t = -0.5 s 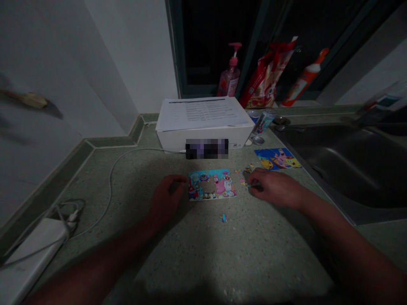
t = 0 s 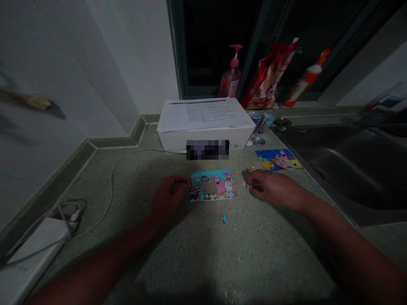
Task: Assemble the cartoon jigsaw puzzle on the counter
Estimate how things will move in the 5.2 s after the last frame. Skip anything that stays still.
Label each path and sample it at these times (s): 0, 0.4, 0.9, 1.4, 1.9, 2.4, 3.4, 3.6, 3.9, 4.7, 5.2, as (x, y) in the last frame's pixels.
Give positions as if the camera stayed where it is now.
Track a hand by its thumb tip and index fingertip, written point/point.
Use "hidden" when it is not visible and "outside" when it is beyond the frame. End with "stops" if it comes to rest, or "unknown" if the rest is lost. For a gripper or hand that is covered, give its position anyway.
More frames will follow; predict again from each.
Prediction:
teal jigsaw piece: (250, 186) (245, 190) (207, 199) (202, 190) (203, 192) (205, 181) (201, 187) stops
left hand: (182, 184)/(186, 182) (184, 186)/(188, 183) (201, 203)/(205, 200) (196, 196)/(200, 198) (197, 196)/(200, 196) (193, 190)/(196, 189) (196, 193)/(198, 194) (197, 193)/(199, 194) (198, 194)/(200, 195) (199, 194)/(202, 195) (186, 186)/(191, 185)
right hand: (254, 188)/(251, 187) (251, 190)/(251, 192) (208, 199)/(211, 196) (204, 194)/(204, 191) (206, 196)/(202, 190) (210, 183)/(207, 179) (206, 186)/(201, 183) (205, 186)/(200, 182) (206, 185)/(200, 182) (207, 185)/(202, 187) (229, 181)/(223, 181)

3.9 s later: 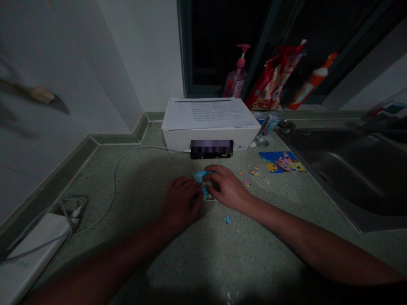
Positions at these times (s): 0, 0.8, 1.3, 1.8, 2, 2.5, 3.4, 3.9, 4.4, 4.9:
left hand: (201, 194)/(203, 195) (202, 194)/(205, 195) (189, 185)/(194, 185) stops
right hand: (208, 185)/(203, 182) (211, 185)/(205, 186) (233, 182)/(227, 181) (235, 176)/(230, 174) (235, 177)/(230, 174) (236, 177)/(230, 174) (236, 183)/(228, 179) (232, 205)/(231, 207) (232, 222)/(231, 221) (232, 221)/(230, 222)

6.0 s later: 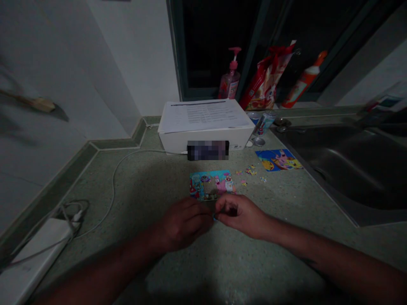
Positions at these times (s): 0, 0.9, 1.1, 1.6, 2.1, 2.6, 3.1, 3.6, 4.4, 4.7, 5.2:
bright blue jigsaw piece: (215, 216) (214, 213) (214, 217) (221, 221) stops
yellow and white jigsaw piece: (252, 168) (252, 168) (252, 168) (252, 168) (251, 168) (251, 167) (247, 168) (216, 198) (208, 202) stops
left hand: (209, 223)/(212, 223) (207, 215)/(209, 214) (208, 217)/(209, 215) (203, 214)/(208, 215) (203, 212)/(207, 212) (201, 209)/(205, 208) (202, 210)/(206, 210) (202, 204)/(204, 206) stops
right hand: (216, 217)/(218, 215) (216, 213)/(217, 211) (217, 218)/(217, 216) (224, 220)/(221, 222) (250, 170)/(246, 172) (253, 167)/(252, 166) (249, 169)/(249, 169) (216, 197)/(215, 198) (211, 204)/(210, 202) (213, 206)/(209, 200) (213, 204)/(208, 199)

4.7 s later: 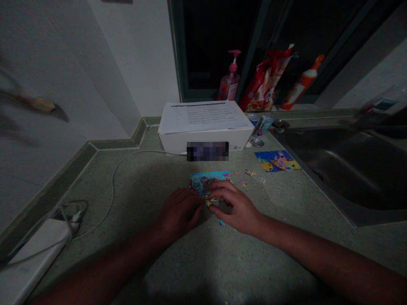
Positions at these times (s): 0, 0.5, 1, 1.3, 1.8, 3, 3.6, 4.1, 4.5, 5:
yellow and white jigsaw piece: (208, 203) (208, 202) (213, 187) (208, 190) stops
left hand: (200, 204)/(202, 204) (200, 204)/(203, 204) (201, 202)/(204, 202) (202, 204)/(205, 203) (203, 205)/(206, 204) (204, 209)/(208, 205) (203, 209)/(207, 205) stops
right hand: (212, 206)/(209, 200) (213, 204)/(208, 199) (217, 189)/(213, 184) (211, 190)/(207, 187) (211, 193)/(207, 189) (211, 192)/(207, 190) (210, 192)/(207, 190) (209, 190)/(207, 192) (237, 172)/(233, 171) (251, 166)/(247, 166)

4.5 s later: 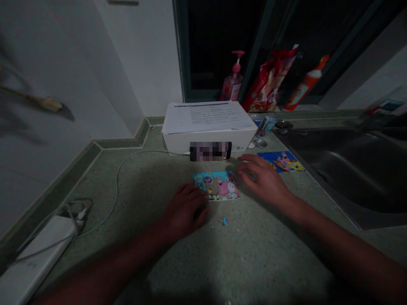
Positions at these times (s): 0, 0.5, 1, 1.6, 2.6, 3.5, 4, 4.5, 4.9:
left hand: (207, 209)/(209, 205) (208, 211)/(212, 202) (208, 211)/(213, 201) (202, 201)/(206, 196) stops
right hand: (240, 172)/(236, 171) (254, 166)/(250, 166) (264, 161)/(259, 159) (244, 174)/(240, 172) (249, 173)/(242, 172) (245, 175)/(243, 173) (245, 175)/(244, 173) (244, 175)/(241, 170) (244, 175)/(240, 170)

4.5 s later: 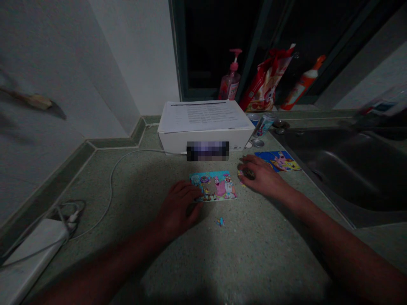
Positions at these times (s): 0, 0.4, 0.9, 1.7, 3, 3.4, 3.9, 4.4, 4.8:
yellow and pink jigsaw piece: (240, 173) (240, 173) (239, 172) (213, 183) (213, 184) stops
right hand: (241, 175)/(238, 170) (241, 175)/(237, 170) (240, 176)/(239, 172) (216, 187)/(214, 183) (215, 187)/(212, 183) (215, 188)/(212, 183) (219, 184)/(215, 186) (222, 189)/(211, 189) (222, 190)/(212, 190)

